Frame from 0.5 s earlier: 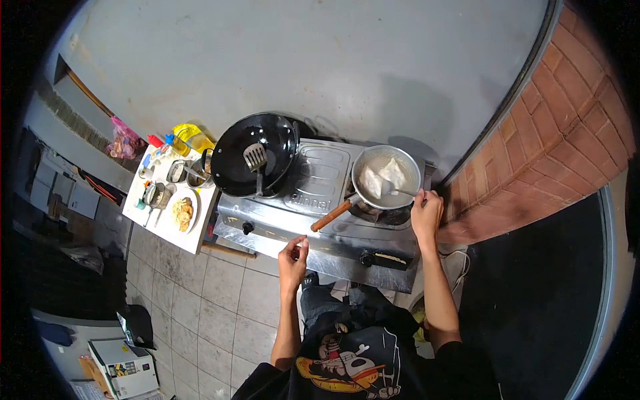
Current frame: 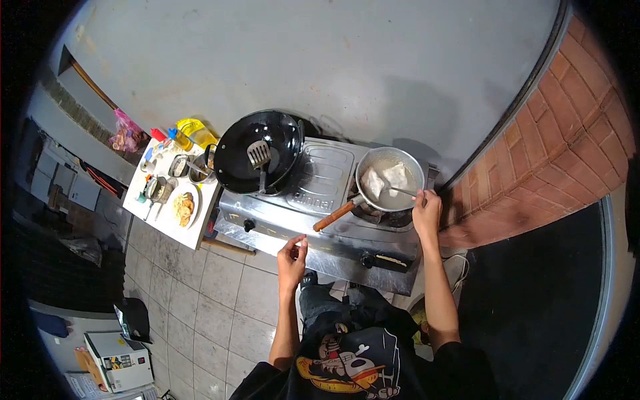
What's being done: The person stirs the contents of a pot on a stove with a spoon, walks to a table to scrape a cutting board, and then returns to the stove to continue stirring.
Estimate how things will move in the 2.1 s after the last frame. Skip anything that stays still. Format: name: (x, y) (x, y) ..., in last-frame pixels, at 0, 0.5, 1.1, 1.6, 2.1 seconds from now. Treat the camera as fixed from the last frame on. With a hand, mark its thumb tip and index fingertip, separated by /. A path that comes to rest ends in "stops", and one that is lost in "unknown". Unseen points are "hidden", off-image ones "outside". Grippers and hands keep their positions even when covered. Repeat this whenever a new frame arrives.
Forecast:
long metal spoon: (401, 190) (401, 189) (405, 194) (429, 174) (431, 187)
right hand: (419, 192)/(417, 198) (420, 188)/(416, 196) (425, 194)/(423, 202) (462, 193)/(453, 200) (461, 205)/(453, 211)

